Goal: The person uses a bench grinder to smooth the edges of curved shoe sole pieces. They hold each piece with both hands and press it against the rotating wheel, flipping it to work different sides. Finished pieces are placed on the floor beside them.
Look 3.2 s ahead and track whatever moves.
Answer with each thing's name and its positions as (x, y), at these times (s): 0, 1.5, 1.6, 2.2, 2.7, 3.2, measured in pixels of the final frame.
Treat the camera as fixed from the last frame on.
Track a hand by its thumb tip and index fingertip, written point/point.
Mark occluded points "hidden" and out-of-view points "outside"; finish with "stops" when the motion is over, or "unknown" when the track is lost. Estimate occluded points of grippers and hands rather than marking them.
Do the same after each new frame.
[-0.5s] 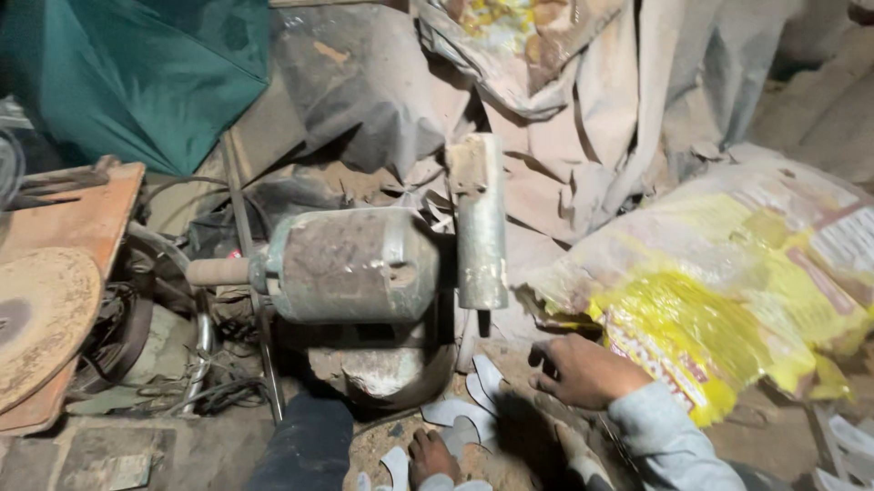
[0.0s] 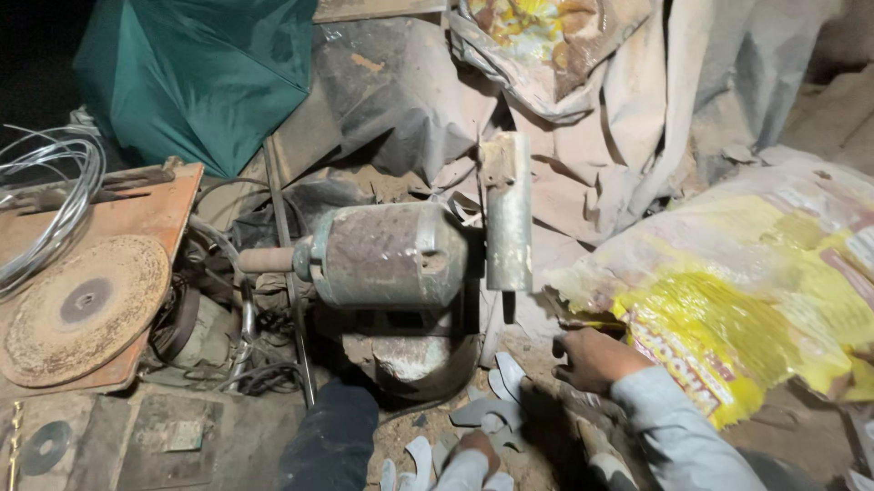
curved gray shoe sole piece: hidden (538, 327) (538, 325) (540, 340) (539, 329) (538, 347)
left hand: (496, 459)/(482, 446) (538, 360)/(547, 364) (537, 356)/(546, 360) (542, 375)/(550, 378) (539, 359)/(547, 366) (538, 392)/(532, 385)
right hand: (555, 372)/(561, 355) (530, 300)/(530, 297) (529, 297)/(530, 296) (531, 312)/(535, 308) (528, 298)/(535, 298) (538, 327)/(540, 310)

